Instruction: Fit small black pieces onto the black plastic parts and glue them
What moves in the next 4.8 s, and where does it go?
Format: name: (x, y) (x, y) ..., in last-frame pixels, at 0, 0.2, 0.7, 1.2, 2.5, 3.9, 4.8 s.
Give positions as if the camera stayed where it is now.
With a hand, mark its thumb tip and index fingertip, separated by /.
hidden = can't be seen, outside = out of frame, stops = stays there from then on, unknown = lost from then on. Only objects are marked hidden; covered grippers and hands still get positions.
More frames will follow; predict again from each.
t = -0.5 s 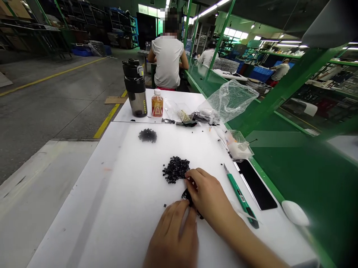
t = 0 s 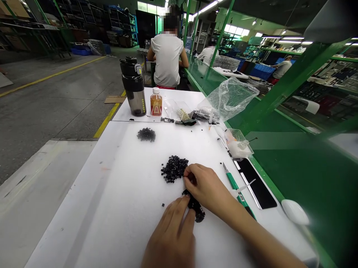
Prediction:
black plastic chassis plate: (194, 206) (194, 206) (194, 206) (194, 206) (190, 214) (195, 212) (195, 212)
white glue bottle with long nozzle: (227, 199) (227, 199) (227, 199) (227, 199) (227, 199) (227, 199) (248, 212)
left hand: (182, 224)/(194, 210) (181, 224)/(194, 210) (185, 224)/(196, 218) (184, 227)/(197, 214) (177, 229)/(188, 199) (175, 246)/(191, 221) (185, 255)/(198, 234)
right hand: (191, 178)/(187, 180) (190, 177)/(187, 179) (221, 239)/(217, 245) (228, 234)/(221, 228) (201, 234)/(197, 237) (217, 245)/(203, 235) (252, 194)/(236, 195)

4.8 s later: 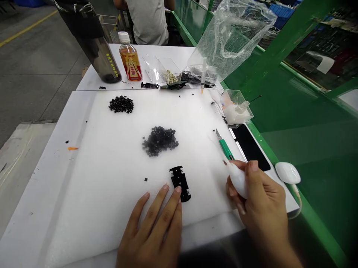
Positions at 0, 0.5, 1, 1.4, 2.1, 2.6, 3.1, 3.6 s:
white glue bottle with long nozzle: (238, 179) (239, 176) (233, 178) (232, 178) (240, 175) (206, 144) stops
thin metal rod: (254, 100) (254, 100) (254, 100) (254, 100) (254, 100) (254, 100) (248, 102) (216, 176)
left hand: (168, 224)/(182, 205) (168, 217)/(180, 197) (168, 217)/(181, 199) (166, 215)/(181, 200) (166, 215)/(180, 199) (162, 219)/(180, 201) unknown
right hand: (244, 162)/(226, 164) (223, 162)/(234, 179) (215, 163)/(228, 186) (214, 163)/(228, 188) (232, 159)/(238, 179) (208, 150)/(206, 139) (257, 97)/(258, 90) (246, 161)/(251, 152)

